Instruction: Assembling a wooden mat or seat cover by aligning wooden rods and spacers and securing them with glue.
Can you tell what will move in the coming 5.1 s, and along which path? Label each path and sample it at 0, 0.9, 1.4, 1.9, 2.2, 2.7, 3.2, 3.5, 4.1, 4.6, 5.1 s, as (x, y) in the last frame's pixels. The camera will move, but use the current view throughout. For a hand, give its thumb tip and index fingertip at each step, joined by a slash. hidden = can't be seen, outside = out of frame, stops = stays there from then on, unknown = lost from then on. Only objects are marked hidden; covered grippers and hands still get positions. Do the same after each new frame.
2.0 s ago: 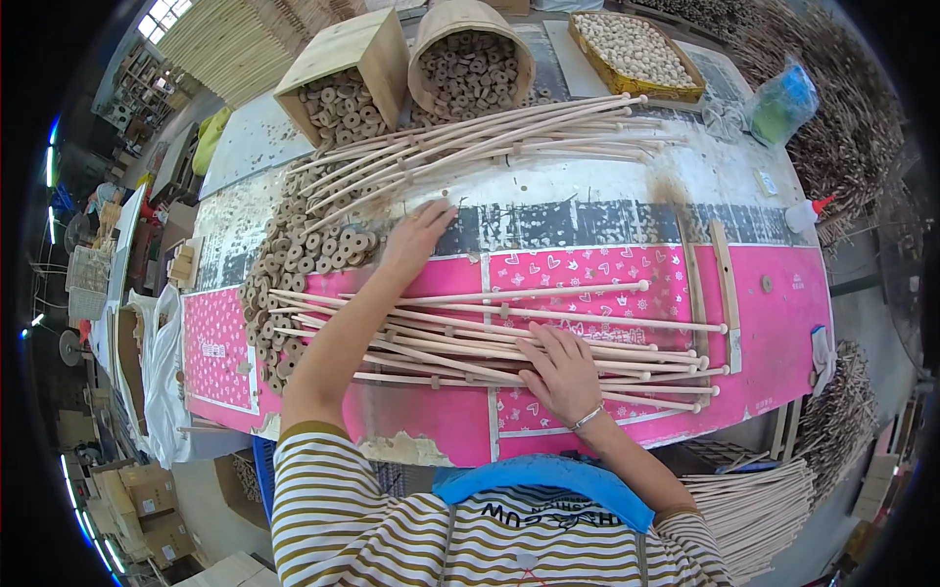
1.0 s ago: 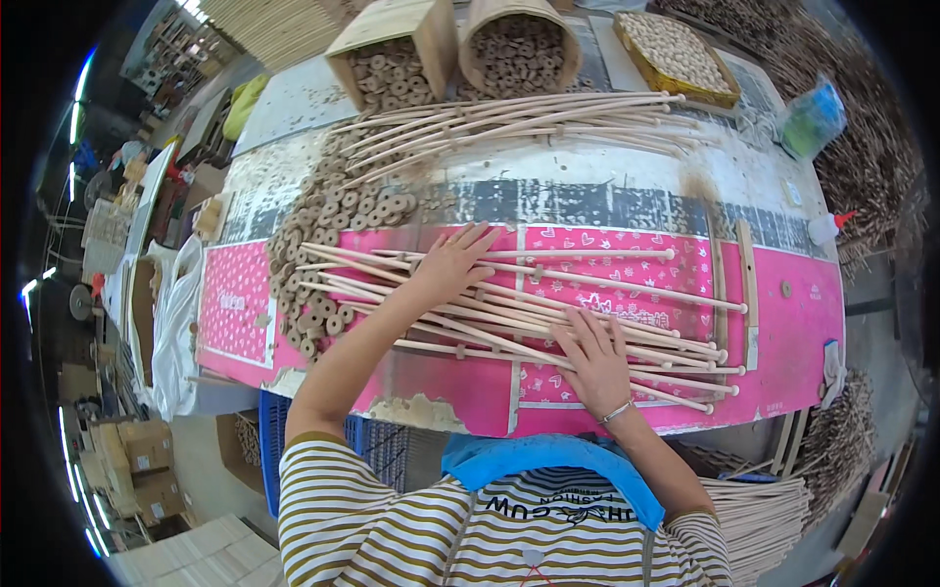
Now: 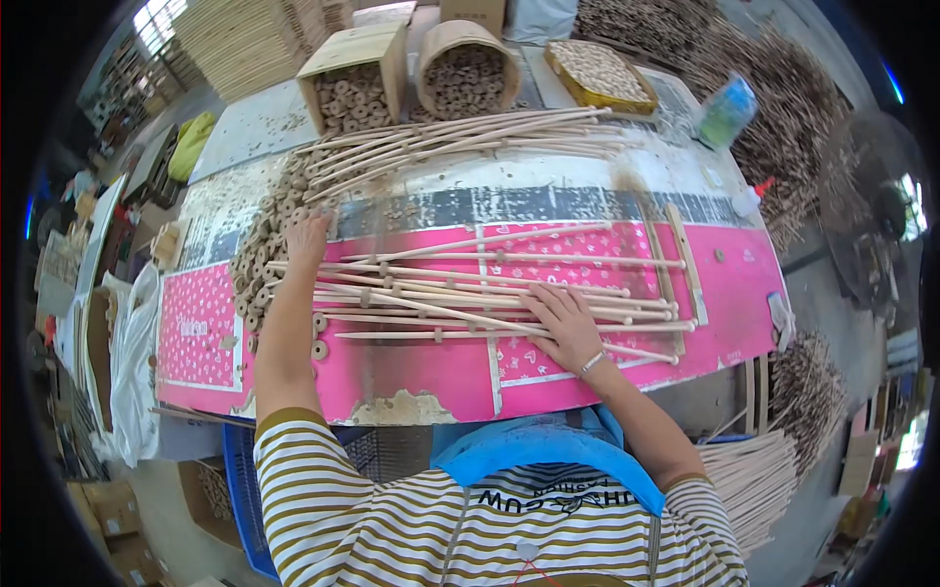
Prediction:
large bunch of ball-tipped wooden rods with spacers: (473, 298) (519, 268) (531, 292) (539, 279) (543, 273) (533, 273) (542, 274) (548, 274) stops
left hand: (326, 225)/(333, 208) (472, 245)/(478, 232) (468, 260)/(466, 251) (450, 245)/(448, 238) (461, 245)/(456, 237) (488, 219)/(477, 217) (552, 212)/(562, 198) (555, 220)/(576, 207) (510, 219)/(516, 185) (526, 243)/(533, 205) (538, 268)/(546, 215)
right hand: (532, 338)/(523, 298) (540, 278)/(531, 266) (555, 325)/(548, 303) (577, 294)/(577, 276) (597, 273)/(594, 258) (610, 242)/(612, 231) (658, 243)/(661, 240) (663, 239)/(666, 235) (663, 255)/(660, 244) (667, 254)/(667, 236) (674, 250)/(675, 243)

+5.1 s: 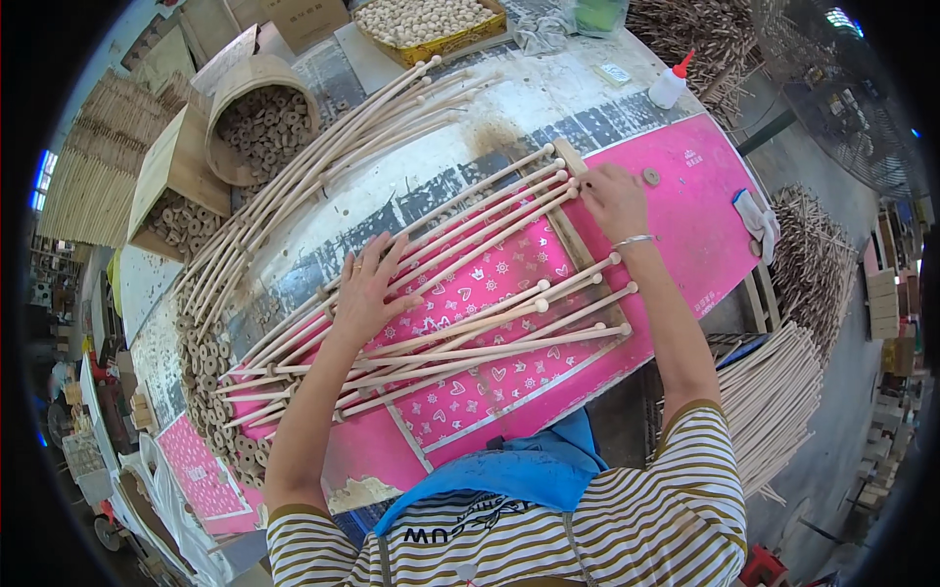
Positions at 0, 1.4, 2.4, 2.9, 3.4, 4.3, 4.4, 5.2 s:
large bunch of ball-tipped wooden rods with spacers: (433, 298) (433, 295) (402, 302) (408, 289) (414, 286) (390, 301) (390, 301) (429, 290)
left hand: (420, 299)/(402, 237) (393, 228)/(401, 203) (439, 206)/(456, 171) (321, 292)/(323, 267) (319, 282)/(325, 265) (370, 393)/(385, 363) (367, 404)/(381, 373) (372, 394)/(377, 370)
right hand: (585, 195)/(584, 186) (545, 240)/(541, 228) (515, 199)/(502, 174) (491, 191)/(489, 189) (475, 191)/(474, 191) (536, 381)/(512, 358) (541, 377)/(516, 357) (507, 318)/(494, 314)

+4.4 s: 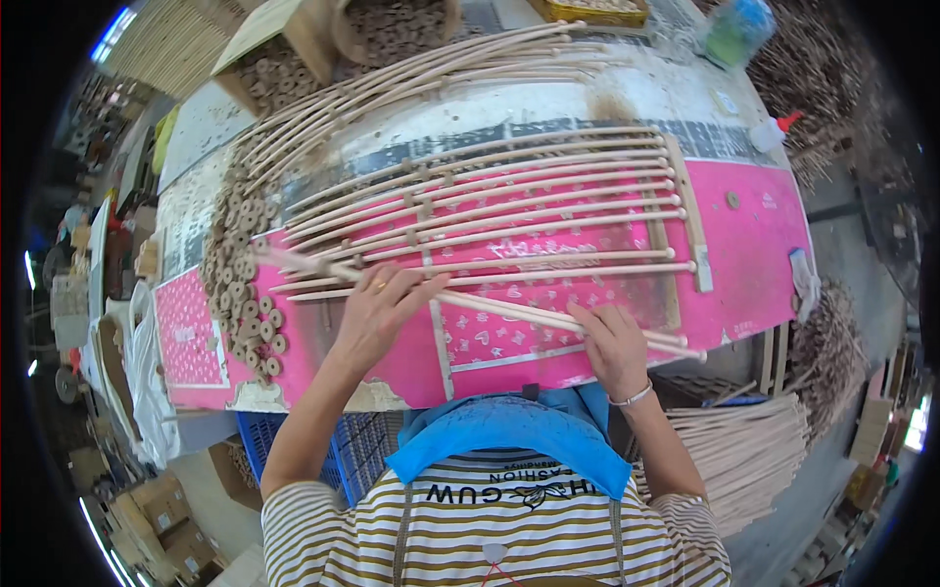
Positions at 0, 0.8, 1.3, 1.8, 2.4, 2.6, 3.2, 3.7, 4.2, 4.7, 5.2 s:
large bunch of ball-tipped wooden rods with spacers: (477, 210) (508, 216) (506, 210) (508, 210) (483, 208) (476, 211) (492, 210) stops
small bunch of ball-tipped wooden rods with spacers: hidden hidden hidden hidden hidden (404, 72) (409, 78) (400, 62) (529, 295) (538, 325) (539, 314)
left hand: (409, 306)/(438, 278) (412, 301)/(429, 277) (395, 318)/(408, 295) (426, 304)/(435, 276) (457, 265)/(473, 230) (427, 142)/(427, 96) (385, 100)/(394, 75) (370, 74)/(382, 58) (376, 294)/(411, 265) (441, 345)/(469, 312) (448, 331)/(469, 300)
right hand: (586, 335)/(572, 306) (572, 270)/(563, 260) (563, 278)/(565, 263) (667, 231)/(669, 226) (663, 237)/(662, 230) (633, 254)/(632, 249) (627, 254)/(624, 247) (624, 255)/(622, 247) (720, 297)/(716, 279) (702, 313)/(708, 299) (704, 312)/(706, 300)

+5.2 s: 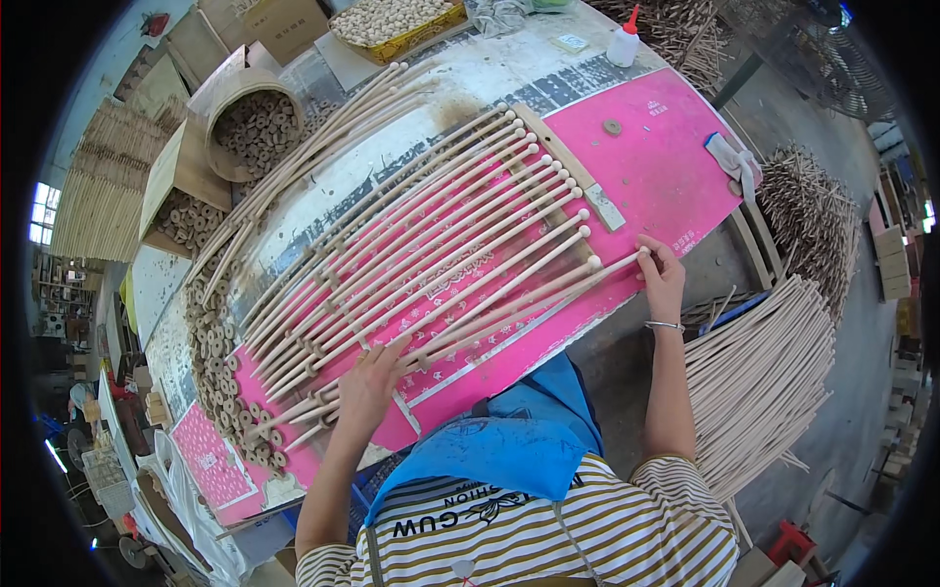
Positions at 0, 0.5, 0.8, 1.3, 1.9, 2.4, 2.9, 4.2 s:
large bunch of ball-tipped wooden rods with spacers: (404, 247) (404, 247) (404, 247) (404, 247) (404, 247) (404, 247) (404, 247) (416, 261)
small bunch of ball-tipped wooden rods with spacers: (458, 326) (462, 323) (463, 322) (461, 302) (453, 340) (441, 363) (452, 342) (447, 297)
left hand: (399, 371)/(405, 338) (414, 366)/(417, 338) (416, 356)/(420, 336) (408, 336)/(420, 312) (430, 396)/(421, 354) (426, 410)/(413, 375) (404, 370)/(409, 336) (429, 363)/(416, 317)
right hand: (643, 250)/(641, 237) (647, 256)/(640, 243) (643, 271)/(633, 258) (610, 270)/(597, 266) (620, 261)/(615, 241) (611, 265)/(606, 252) (610, 266)/(603, 252) (595, 229)/(596, 210)

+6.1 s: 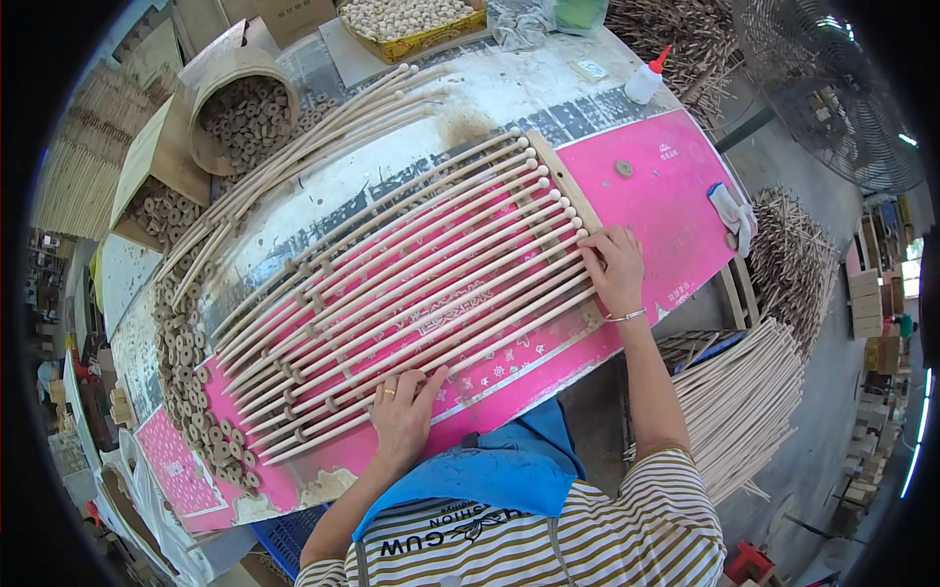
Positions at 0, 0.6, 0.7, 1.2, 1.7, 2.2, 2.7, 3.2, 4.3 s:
white glue bottle with red nozzle: (643, 82) (643, 82) (643, 82) (643, 82) (651, 89) (758, 1) (874, 139) (536, 271) (499, 363)
left hand: (428, 395)/(440, 370) (403, 311)/(384, 265) (395, 271)/(374, 228) (425, 225)/(414, 187) (433, 229)/(421, 189) (430, 220)/(419, 184) (489, 213)/(465, 147) (557, 285)/(534, 233) (435, 327)/(434, 318)
right hand: (586, 250)/(586, 244) (575, 241)/(577, 218) (555, 257)/(555, 217) (627, 136)/(652, 115) (625, 90)/(649, 83) (761, 24)/outside (873, 211)/(865, 88) (544, 291)/(556, 236) (526, 309)/(491, 321)

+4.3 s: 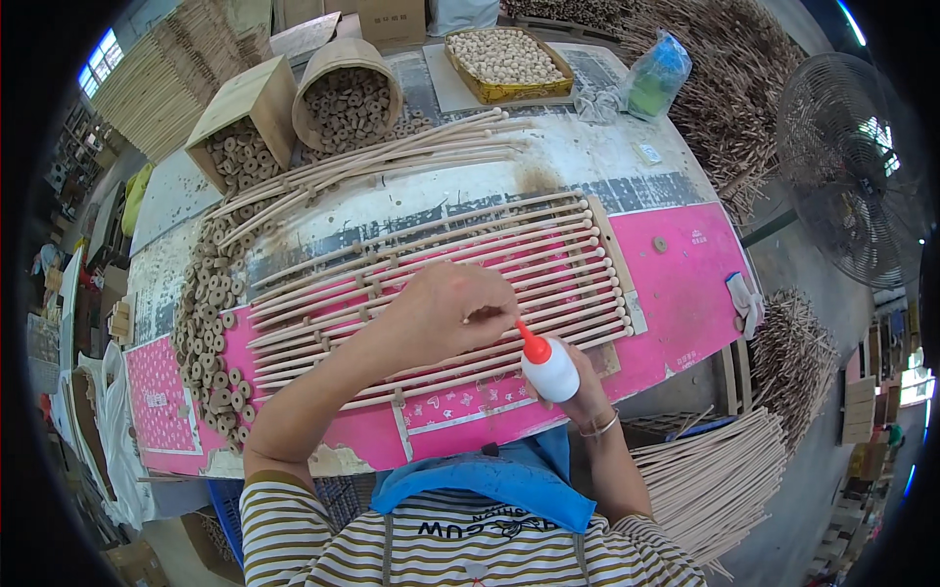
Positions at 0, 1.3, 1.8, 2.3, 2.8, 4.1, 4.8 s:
white glue bottle with red nozzle: (548, 367) (623, 223) (613, 215) (603, 204) (599, 201) (593, 225) (592, 211)
left hand: (508, 323)/(509, 316) (482, 237)/(475, 204) unknown
right hand: (564, 341)/(531, 345) (631, 229)/(647, 218) (617, 223)/(634, 209) (610, 213)/(623, 197) (607, 208)/(618, 194) (602, 245)/(617, 222) (599, 231)/(612, 206)

